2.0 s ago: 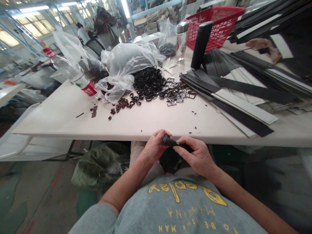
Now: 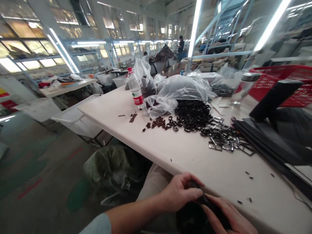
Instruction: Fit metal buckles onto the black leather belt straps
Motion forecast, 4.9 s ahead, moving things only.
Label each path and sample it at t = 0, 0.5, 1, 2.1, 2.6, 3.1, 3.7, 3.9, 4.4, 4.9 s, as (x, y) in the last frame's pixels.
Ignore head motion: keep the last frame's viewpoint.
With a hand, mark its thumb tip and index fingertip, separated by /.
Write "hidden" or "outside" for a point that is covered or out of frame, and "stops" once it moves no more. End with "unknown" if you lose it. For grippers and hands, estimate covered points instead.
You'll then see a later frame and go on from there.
black leather belt strap: (207, 202) (247, 220) (256, 231) (247, 216) (246, 216) (226, 215) (230, 208) (227, 209) (223, 196) (221, 202)
rectangular metal buckle: hidden hidden (219, 149) (193, 170) (191, 170) (202, 170) (227, 200) (219, 199) (231, 209) (224, 211)
left hand: (204, 195)/(203, 185) (178, 132)/(180, 131) (217, 159)/(214, 155) (189, 168)/(197, 168) (192, 168)/(192, 170) (205, 167)/(197, 168) (223, 201)/(215, 200) (220, 196)/(211, 196) (231, 211)/(225, 202) (224, 204)/(206, 175)

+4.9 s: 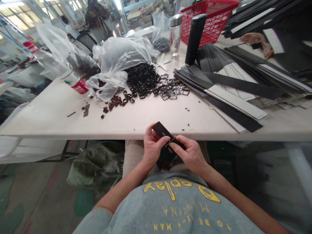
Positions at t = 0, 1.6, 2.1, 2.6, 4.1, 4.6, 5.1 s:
black leather belt strap: (168, 136) hidden hidden (168, 125) (204, 90) (200, 93) (192, 86)
black keeper loop: hidden hidden hidden (166, 130) (204, 97) (200, 99) (192, 89)
rectangular metal buckle: (171, 140) hidden hidden (163, 147) (204, 112) (201, 114) (192, 101)
black keeper loop: hidden hidden hidden hidden hidden (144, 95) (173, 93)

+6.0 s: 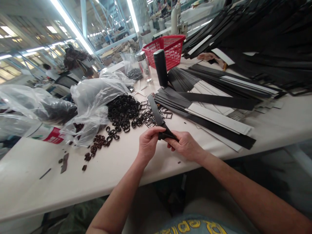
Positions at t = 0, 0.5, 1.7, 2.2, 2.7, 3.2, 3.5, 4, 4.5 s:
black leather belt strap: (160, 122) (160, 121) (164, 123) (165, 121) (164, 124) (164, 124) (163, 128) (157, 128) (155, 129)
rectangular metal buckle: (167, 133) (168, 133) (173, 136) (174, 137) (174, 138) (173, 140) hidden hidden hidden
black keeper loop: (160, 135) (163, 134) (168, 133) (169, 133) hidden hidden hidden hidden hidden
left hand: (160, 132)/(163, 129) (162, 131)/(162, 130) (167, 136)/(166, 131) (168, 138)/(168, 134) (169, 141)/(172, 138) (161, 131)/(162, 134) (153, 123)/(161, 125) (163, 131)/(166, 129) (165, 133)/(167, 131)
right hand: (165, 139)/(167, 144) (165, 138)/(169, 145) (168, 135)/(168, 141) (170, 135)/(168, 140) (168, 141)/(166, 141) (170, 138)/(168, 141) (171, 139)/(174, 146) (171, 140)/(171, 146) (169, 139)/(169, 144)

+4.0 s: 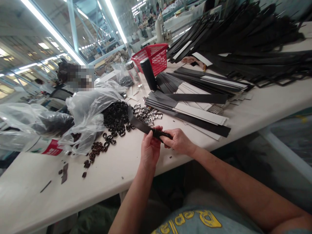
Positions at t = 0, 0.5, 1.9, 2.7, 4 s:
black leather belt strap: (146, 128) (145, 129) (149, 132) (240, 47) (244, 64)
black leather belt strap: (197, 98) (197, 98) (197, 98) (197, 98) (187, 97)
left hand: (152, 130)/(155, 128) (154, 132)/(156, 130) (160, 135)/(165, 131) (173, 143)/(175, 139) (176, 143)/(180, 142)
right hand: (160, 137)/(162, 143) (160, 137)/(160, 141) (158, 143)/(158, 142) (256, 53)/(253, 61) (185, 99)/(189, 95)

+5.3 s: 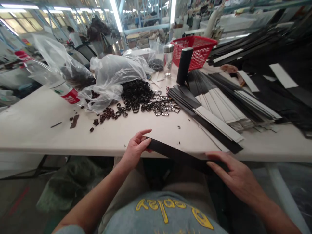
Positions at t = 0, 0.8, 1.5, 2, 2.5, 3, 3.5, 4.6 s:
black leather belt strap: (178, 155) (169, 158) (169, 160) (180, 145) (181, 145) (183, 140) (181, 148) (178, 147)
black keeper loop: hidden hidden hidden hidden (138, 112) (169, 132) (167, 141) (174, 146)
left hand: (152, 139)/(152, 131) (158, 150)/(158, 142) (165, 153)/(167, 156) (139, 119)/(140, 121) (140, 113)/(140, 117) (168, 131)/(166, 133) (171, 135)/(171, 135) (178, 148)/(180, 143)
right hand: (208, 162)/(206, 157) (166, 159)/(165, 156) (169, 159)/(168, 162) (181, 148)/(180, 148) (182, 147)/(180, 147) (182, 142)/(181, 144) (180, 151)/(178, 153) (176, 149)/(172, 149)

